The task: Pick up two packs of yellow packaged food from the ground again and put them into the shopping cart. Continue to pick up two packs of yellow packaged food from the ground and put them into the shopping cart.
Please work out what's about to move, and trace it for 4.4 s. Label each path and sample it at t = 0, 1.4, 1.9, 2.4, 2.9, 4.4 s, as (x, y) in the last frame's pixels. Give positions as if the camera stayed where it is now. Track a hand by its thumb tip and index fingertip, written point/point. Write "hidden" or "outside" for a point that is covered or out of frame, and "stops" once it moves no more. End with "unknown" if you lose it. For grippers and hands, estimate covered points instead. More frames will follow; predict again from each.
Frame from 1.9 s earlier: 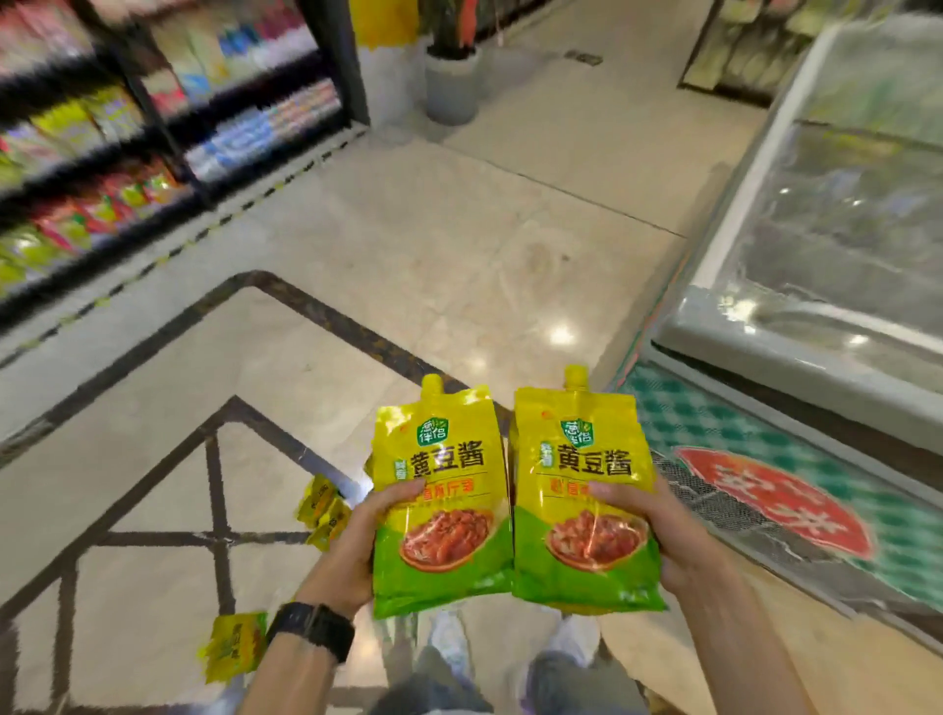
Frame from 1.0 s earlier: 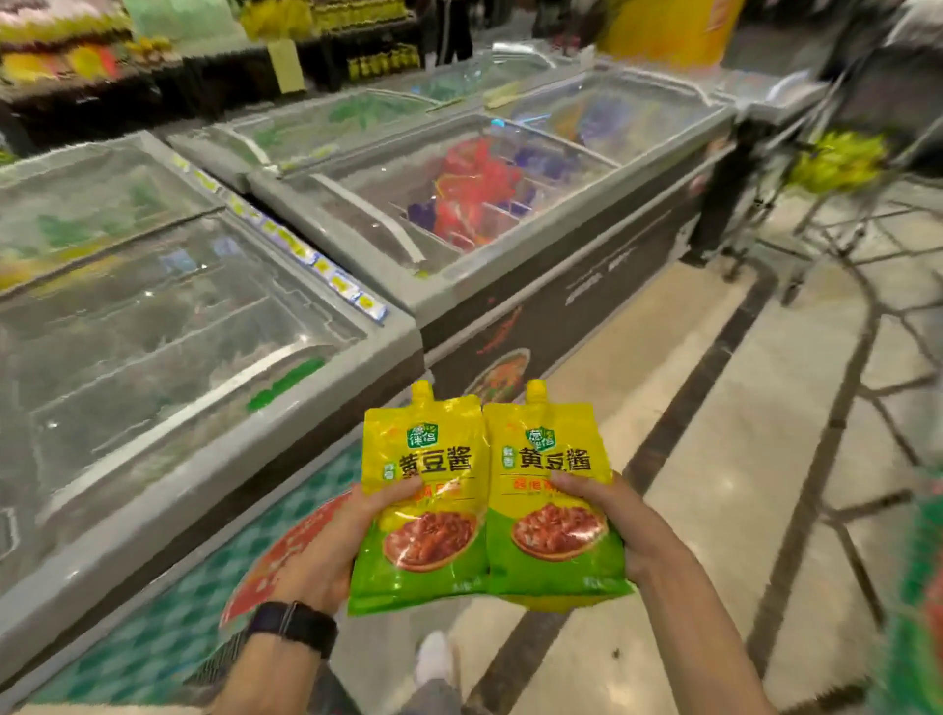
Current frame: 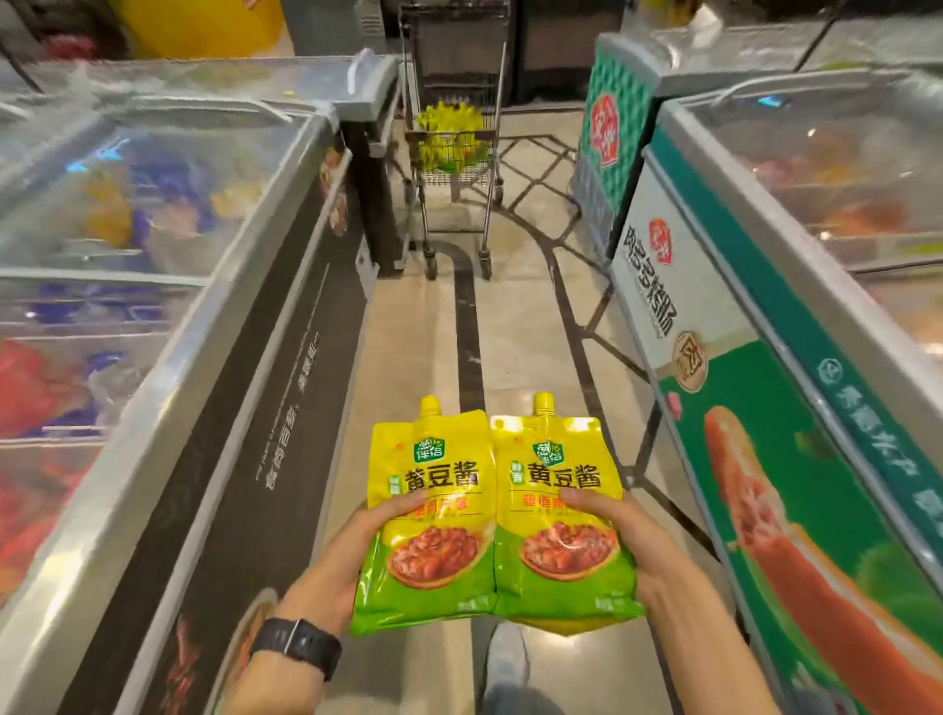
yellow soybean paste pouch: (429, 520) (530, 93) (538, 49) (518, 48) (469, 66) hidden
yellow soybean paste pouch: (560, 517) (576, 117) (578, 67) (548, 39) (480, 37) hidden
left hand: (428, 500)/(445, 487) (537, 77)/(535, 104) (543, 36)/(543, 60) (522, 38)/(515, 52) (476, 54)/(461, 78) (488, 58)/(485, 65)
right hand: (554, 511)/(542, 484) (574, 102)/(571, 117) (575, 50)/(580, 75) (547, 30)/(547, 39) (484, 33)/(474, 36) (471, 69)/(454, 71)

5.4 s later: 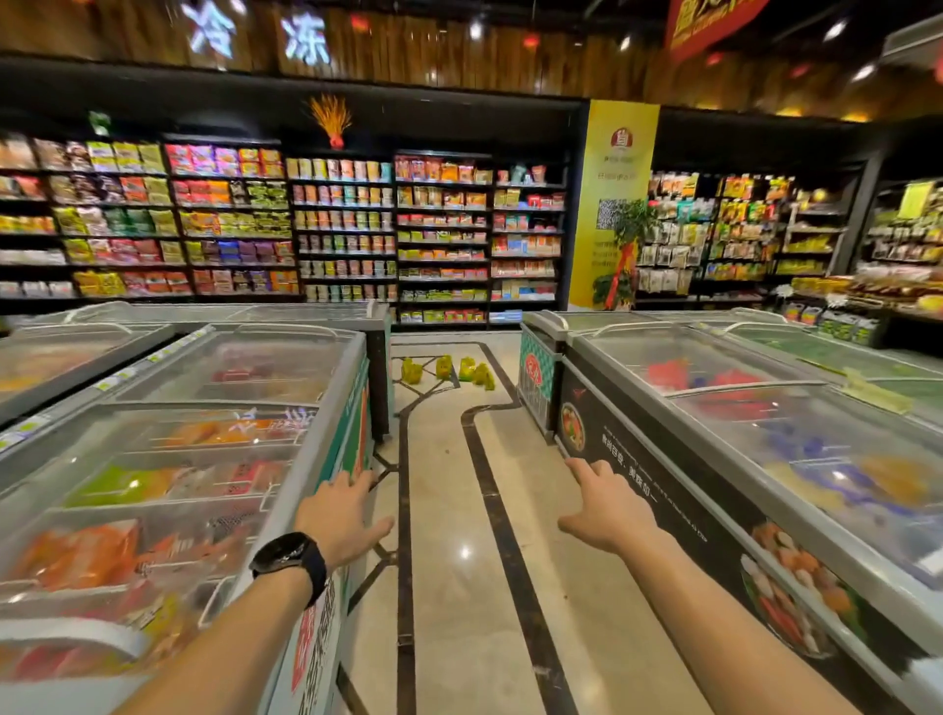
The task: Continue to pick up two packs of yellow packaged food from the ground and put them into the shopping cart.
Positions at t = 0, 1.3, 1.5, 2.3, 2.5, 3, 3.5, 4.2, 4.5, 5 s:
left hand: (399, 513)/(376, 469) (421, 363)/(408, 352) (419, 354)/(408, 344) (426, 322)/(417, 316) (427, 317)/(418, 313) (432, 311)/(426, 309) (442, 307)/(438, 307) (455, 310)/(454, 311) (463, 329)/(462, 331) (478, 373)/(474, 373)
right hand: (554, 518)/(566, 454) (490, 366)/(497, 347) (476, 354)/(483, 339) (470, 327)/(476, 319) (467, 321)/(473, 315) (465, 314)/(472, 309) (471, 311)/(476, 309) (474, 315)/(483, 315) (477, 335)/(487, 337) (478, 378)/(487, 375)

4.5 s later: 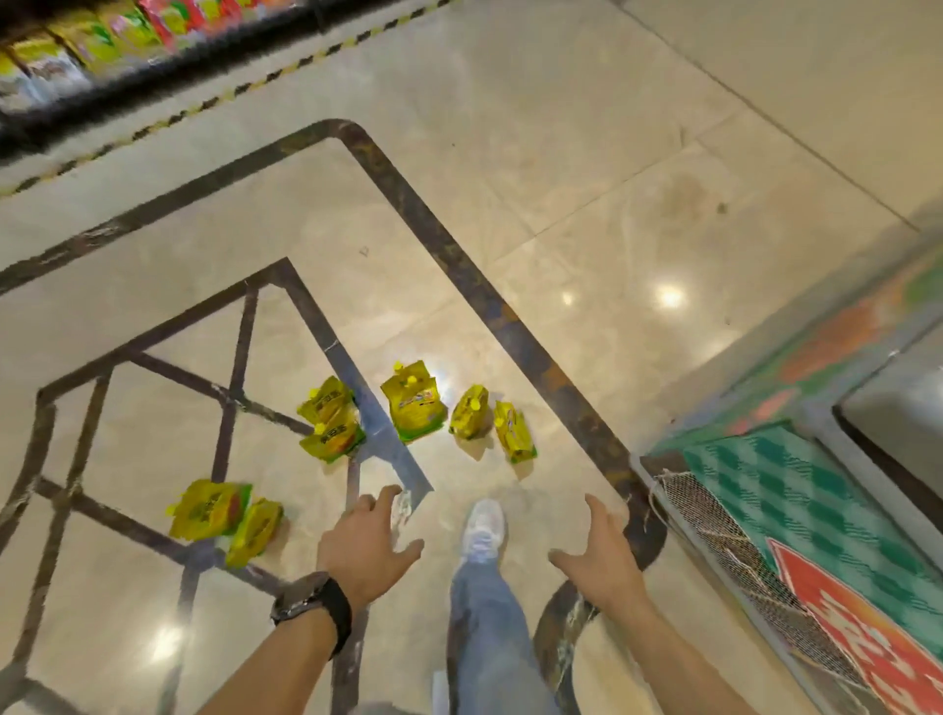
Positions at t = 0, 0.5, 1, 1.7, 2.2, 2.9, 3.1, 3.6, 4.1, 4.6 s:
yellow soybean paste pouch: (471, 413) (471, 413) (467, 409) (397, 304) outside hidden hidden hidden hidden hidden
yellow soybean paste pouch: (514, 433) (514, 433) (526, 417) (569, 401) hidden hidden hidden hidden hidden hidden
left hand: (425, 533)/(400, 484) (480, 431)/(454, 406) (464, 419)/(462, 405) (359, 310)/(423, 305) unknown
right hand: (548, 551)/(588, 494) (492, 458)/(515, 426) (518, 433)/(526, 419) (552, 404)/(584, 375) unknown

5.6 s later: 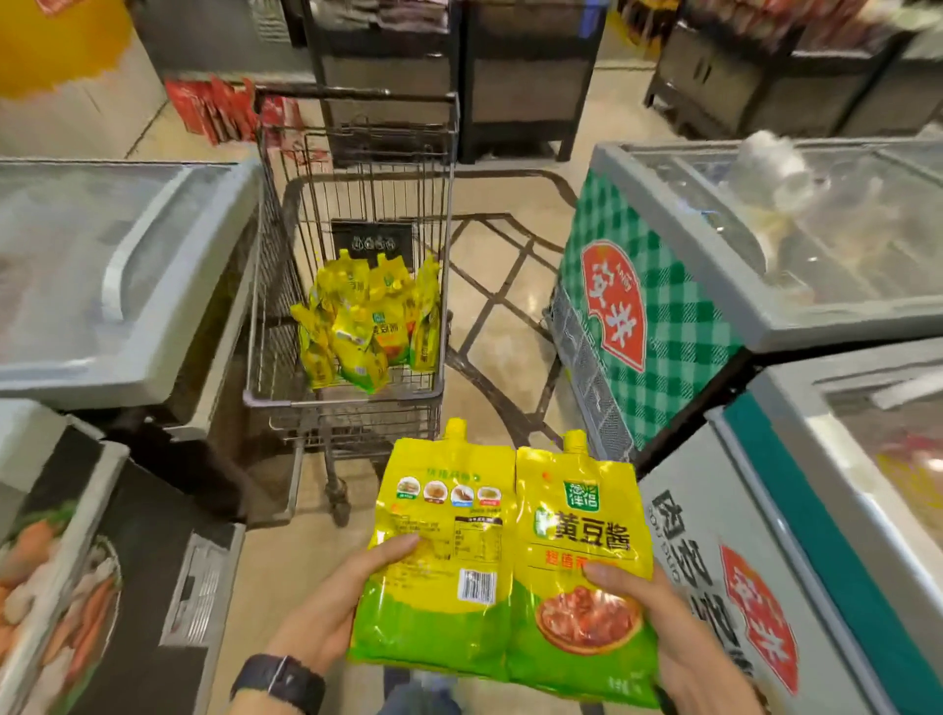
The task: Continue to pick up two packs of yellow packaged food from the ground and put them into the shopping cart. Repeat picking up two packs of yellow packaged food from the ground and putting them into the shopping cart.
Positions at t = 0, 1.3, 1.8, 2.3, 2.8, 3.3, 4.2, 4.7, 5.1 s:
yellow soybean paste pouch: (439, 557) (310, 348) (315, 342) (326, 337) hidden hidden hidden hidden hidden
yellow soybean paste pouch: (581, 575) (372, 319) (364, 314) (381, 316) hidden hidden hidden hidden hidden
left hand: (429, 582)/(452, 555) (318, 368)/(302, 369) (333, 363)/(311, 360) (339, 366)/(315, 387) (632, 398)/(680, 447) (828, 417)/outside unknown
right hand: (598, 634)/(588, 541) (396, 339)/(388, 323) (377, 335)/(359, 334) (323, 330)/(286, 325) (475, 374)/(427, 405) (626, 420)/(643, 486) unknown

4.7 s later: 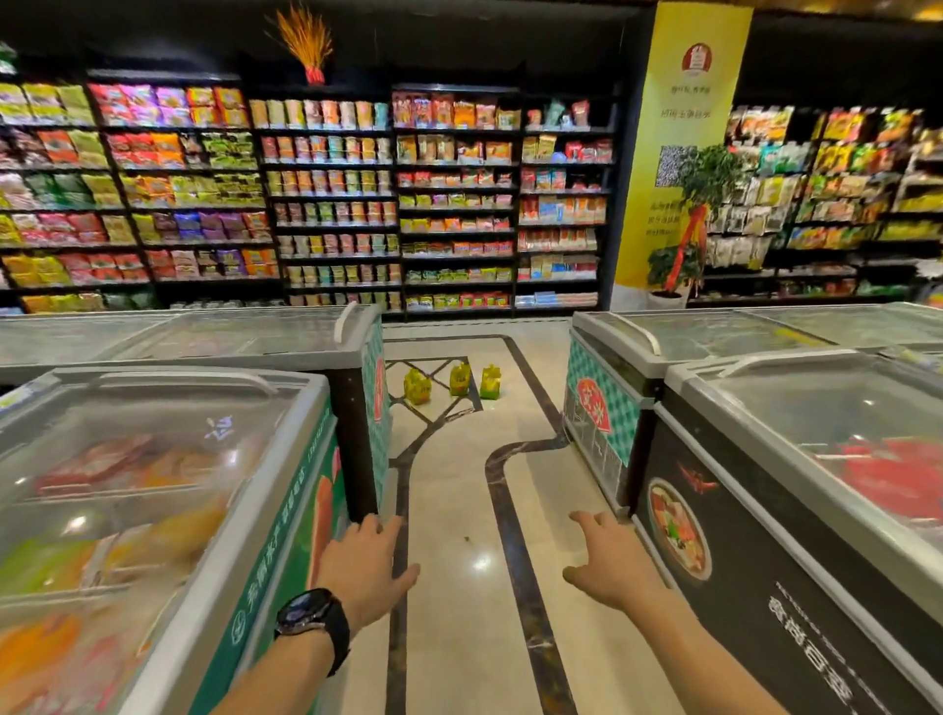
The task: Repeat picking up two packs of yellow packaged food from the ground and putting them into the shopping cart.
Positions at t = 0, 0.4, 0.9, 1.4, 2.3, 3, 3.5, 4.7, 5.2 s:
yellow soybean paste pouch: (418, 391) (418, 391) (418, 391) (418, 391) (418, 391) (418, 391) (431, 388) (451, 274) (486, 275)
yellow soybean paste pouch: (460, 383) (460, 383) (460, 383) (460, 383) (460, 383) (460, 383) (453, 387) (469, 274) (499, 286)
left hand: (424, 559)/(404, 513) (439, 419)/(422, 403) (444, 360)/(433, 354) (437, 327)/(425, 323) (436, 319)/(428, 320) (428, 393)/(414, 392) (434, 390)/(430, 389) (452, 273)/(456, 278) (480, 271)/(491, 285)
right hand: (560, 565)/(571, 507) (526, 420)/(533, 393) (504, 351)/(513, 338) (491, 324)/(497, 316) (463, 316)/(468, 313) (461, 382)/(466, 376) (452, 389)/(452, 386) (466, 270)/(469, 278) (493, 278)/(504, 292)

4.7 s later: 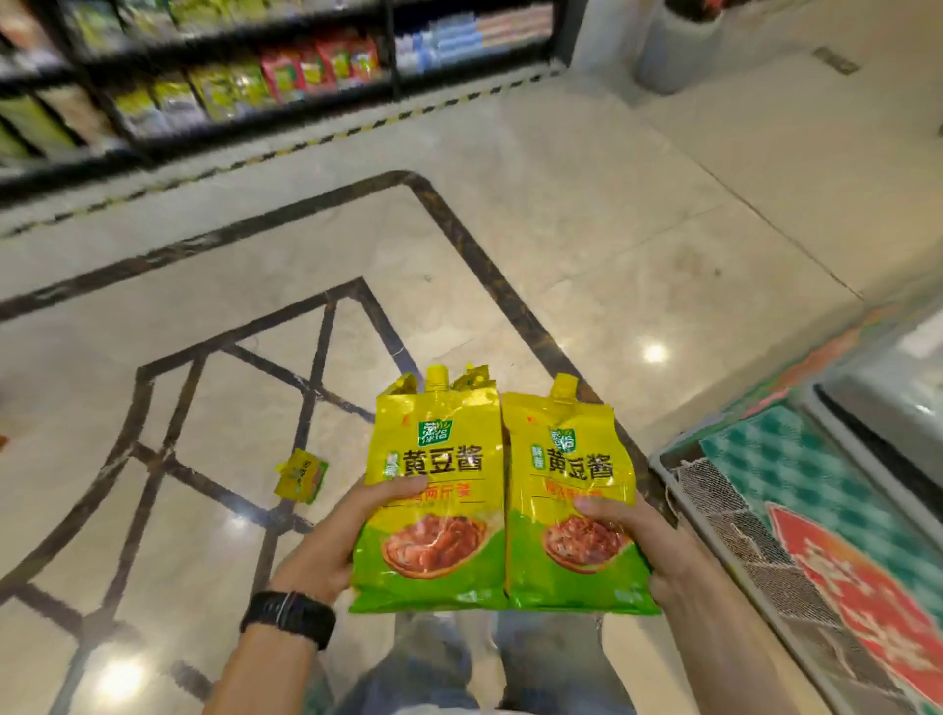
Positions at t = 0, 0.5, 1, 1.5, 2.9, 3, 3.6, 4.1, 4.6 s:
yellow soybean paste pouch: (432, 498) (834, 676) outside outside hidden hidden hidden hidden hidden
yellow soybean paste pouch: (575, 503) outside outside outside hidden hidden hidden hidden hidden
left hand: (444, 502)/(454, 472) outside/(792, 630) outside outside unknown
right hand: (581, 541)/(552, 490) outside/(929, 714) outside unknown

